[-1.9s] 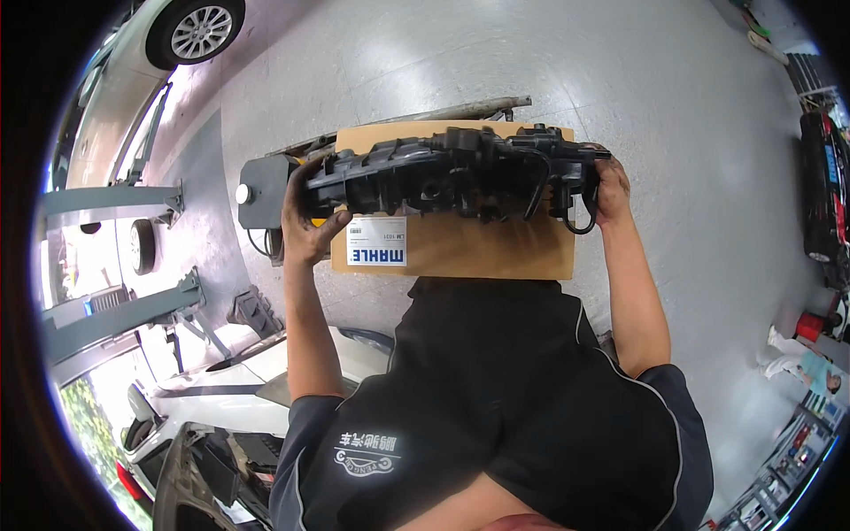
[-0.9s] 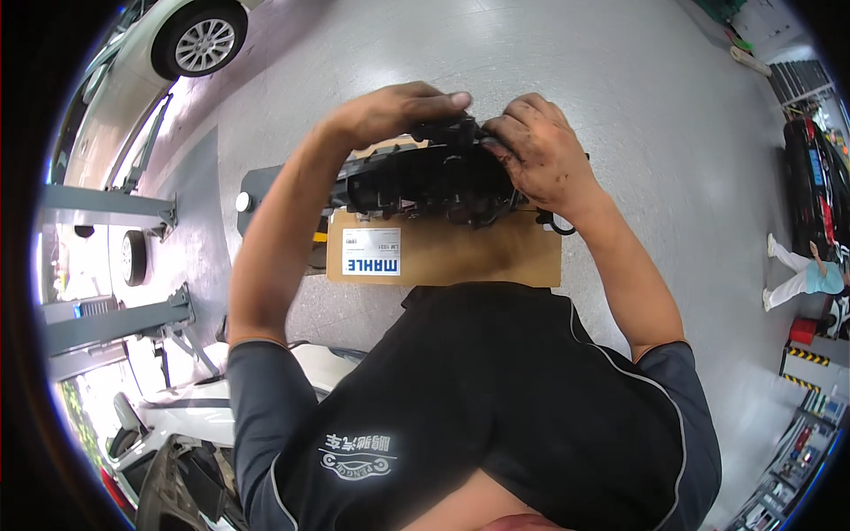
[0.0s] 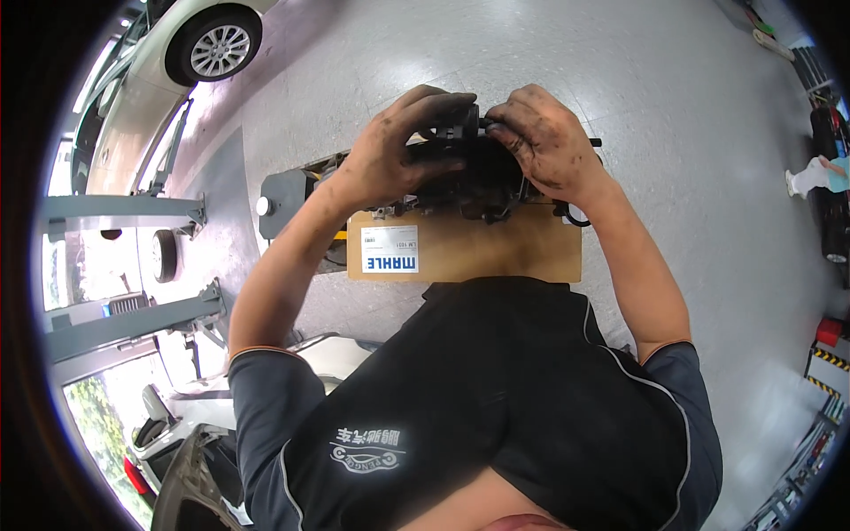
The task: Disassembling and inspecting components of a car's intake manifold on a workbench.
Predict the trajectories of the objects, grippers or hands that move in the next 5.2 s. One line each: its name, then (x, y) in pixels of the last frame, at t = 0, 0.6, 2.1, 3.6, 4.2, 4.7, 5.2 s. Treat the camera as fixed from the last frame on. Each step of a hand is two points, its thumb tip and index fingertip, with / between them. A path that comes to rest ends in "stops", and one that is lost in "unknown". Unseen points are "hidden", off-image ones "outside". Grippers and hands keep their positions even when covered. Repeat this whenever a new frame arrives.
black plastic intake manifold: (465, 175) (454, 176) (453, 177) (428, 168) (432, 168) (450, 176) (467, 195)
left hand: (458, 170)/(471, 103) (458, 147)/(466, 107) (463, 149)/(452, 98) (468, 153)/(438, 138) (472, 147)/(445, 132) (469, 147)/(429, 138) (382, 237)/(358, 171)
right hand: (494, 133)/(494, 119) (494, 125)/(497, 115) (463, 158)/(457, 68) (512, 128)/(461, 102) (516, 123)/(458, 109) (512, 133)/(440, 89) (605, 154)/(596, 155)

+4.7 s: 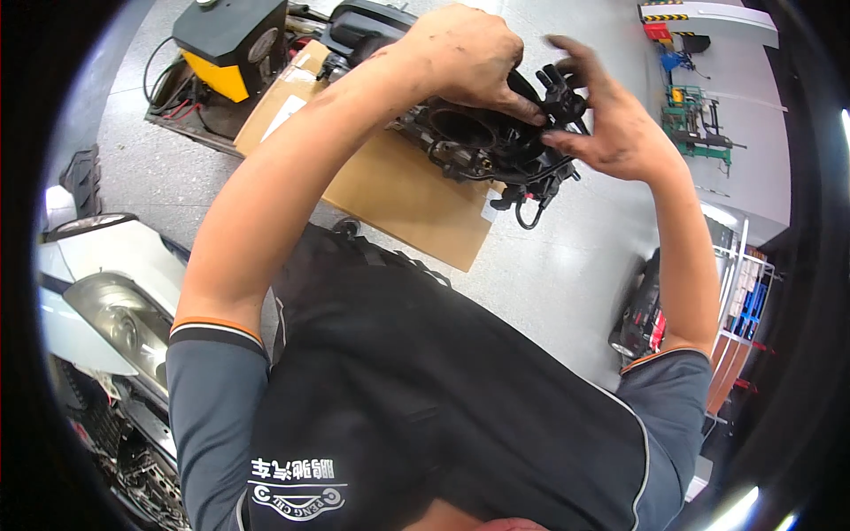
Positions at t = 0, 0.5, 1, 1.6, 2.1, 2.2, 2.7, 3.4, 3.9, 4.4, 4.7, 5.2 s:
black plastic intake manifold: (449, 113) (434, 138) (411, 193) (413, 150) (419, 155) (422, 150) (422, 150) (422, 150) (409, 141) (428, 144) (466, 171) (466, 171)
left hand: (525, 115)/(485, 72) (338, 118)/(409, 33) (284, 160)/(341, 116) (285, 104)/(334, 89) (285, 153)/(334, 108) (358, 154)/(381, 101) (441, 157)/(452, 115) (435, 150)/(455, 136) (423, 167)/(454, 157) (427, 112)/(445, 93) (513, 229)/(493, 208) (308, 207)/(315, 197)
right hand: (555, 135)/(545, 57) (558, 189)/(535, 181) (519, 239)/(518, 213) (478, 245)/(536, 208) (491, 232)/(540, 195) (501, 203)/(537, 175) (466, 151)/(471, 129) (460, 150)/(464, 133) (517, 180)/(532, 162) (384, 389)/(386, 392) (276, 403)/(272, 405) (384, 423)/(383, 425)

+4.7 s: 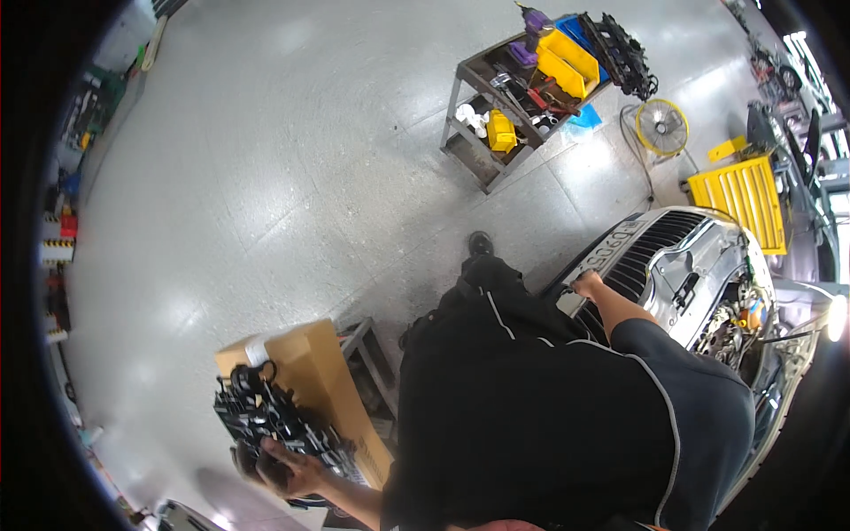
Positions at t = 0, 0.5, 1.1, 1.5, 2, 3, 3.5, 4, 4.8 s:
long black plastic rail bracket: hidden hidden hidden hidden hidden (389, 313) (321, 455) (287, 480) (290, 493)
left hand: (258, 439)/(266, 443) (391, 370)/(382, 370) (395, 209)/(391, 220) (401, 253)/(401, 263) (470, 315)/(462, 320) (436, 379)/(415, 384) (388, 486)/(375, 494) (352, 517)/(337, 526) (351, 530)/outside
right hand: (569, 286)/(575, 285) (534, 173)/(539, 168) (557, 113)/(559, 105) (510, 117)/(517, 110) (471, 95)/(482, 93) (384, 241)/(352, 255) (300, 424)/(290, 414) (264, 453)/(266, 448) (288, 482)/(267, 476)

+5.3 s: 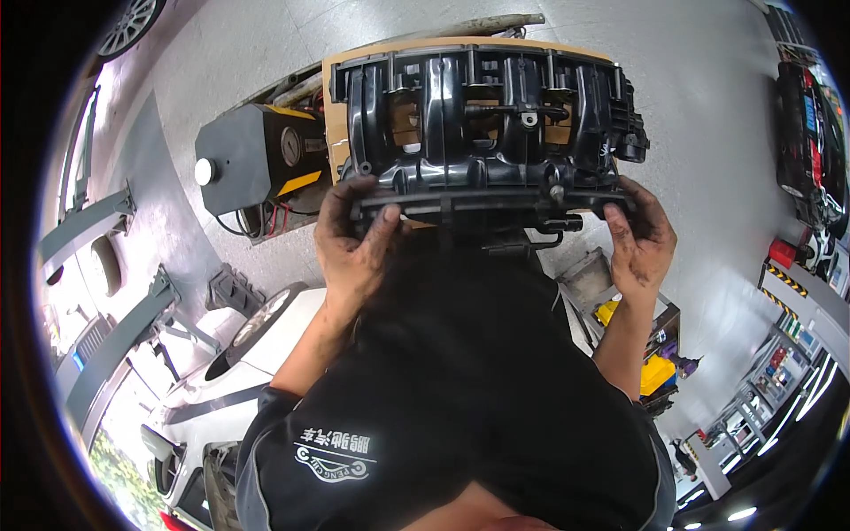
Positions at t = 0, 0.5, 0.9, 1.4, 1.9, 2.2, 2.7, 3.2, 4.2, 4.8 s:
long black plastic rail bracket: (489, 202) (481, 169) (497, 211) (502, 217) (540, 223) (573, 208) (498, 184) (473, 166) (475, 166) (471, 159)
left hand: (398, 208)/(382, 185) (386, 201)/(355, 167) (507, 151)/(524, 104) (511, 147)/(543, 115) (509, 155)/(545, 128) (524, 154)/(531, 133) (527, 159)/(553, 119) (519, 139)/(548, 126) (521, 143)/(542, 127) (525, 134)/(545, 124)
right hand: (603, 205)/(619, 180) (615, 163)/(632, 153) (612, 190)/(627, 178) (621, 178)/(637, 169) (628, 176)/(645, 171) (627, 183)/(645, 169) (577, 170)/(560, 129) (578, 147)/(584, 137) (593, 152)/(615, 155) (573, 139)/(599, 157)

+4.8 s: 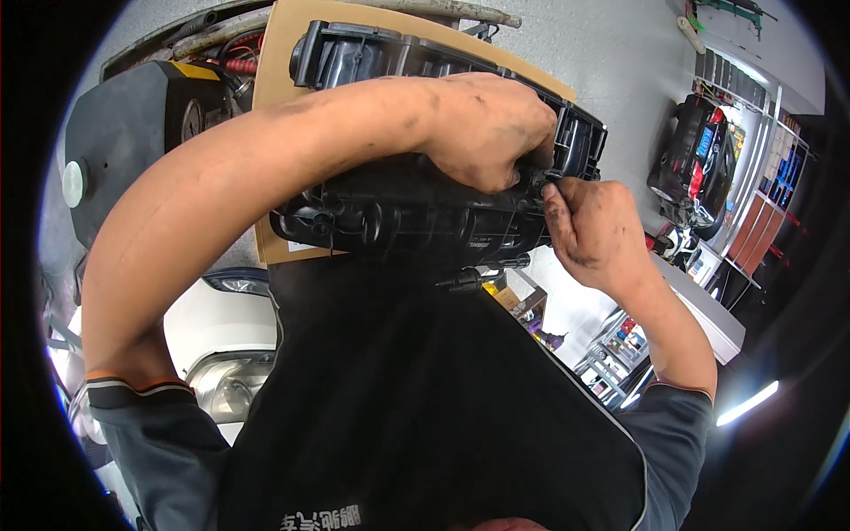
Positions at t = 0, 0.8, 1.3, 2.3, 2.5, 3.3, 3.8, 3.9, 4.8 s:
long black plastic rail bracket: (425, 179) (430, 184) (427, 187) (426, 186) (426, 188) (436, 169) (409, 160) (417, 163) (407, 139)
left hand: (498, 172)/(517, 163) (502, 176)/(516, 166) (501, 177)/(519, 170) (502, 173)/(520, 167) (503, 171)/(516, 164) (370, 193)/(428, 113) (291, 203)/(295, 143) (312, 198)/(309, 136) (258, 165)/(253, 120)
right hand: (548, 194)/(562, 213) (556, 210)/(569, 205) (558, 210)/(568, 191) (557, 214)/(570, 208) (556, 205)/(568, 209) (548, 222)/(569, 192) (526, 219)/(546, 202) (536, 222)/(554, 206) (514, 269)/(539, 258)

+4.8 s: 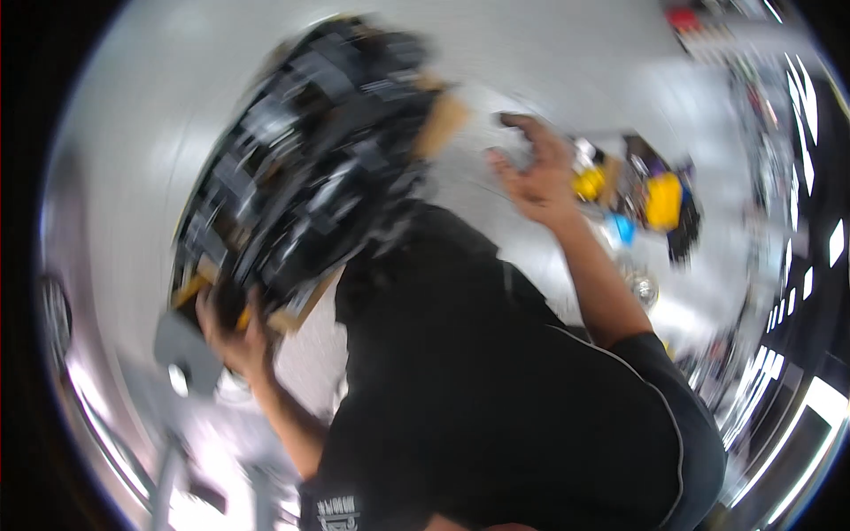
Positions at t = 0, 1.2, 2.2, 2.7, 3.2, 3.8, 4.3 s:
left hand: (249, 288)/(224, 275) (490, 115)/(487, 99) (541, 301)/(531, 290) (557, 295)/(547, 289) (555, 292)/(545, 286) (672, 228)/(672, 220) (668, 216)/(660, 217)
right hand: (492, 158)/(504, 124) (620, 251)/(617, 252) (640, 230)/(639, 225) (635, 182)/(633, 182) (633, 181)/(631, 182) (682, 219)/(675, 228) (642, 189)/(639, 188)

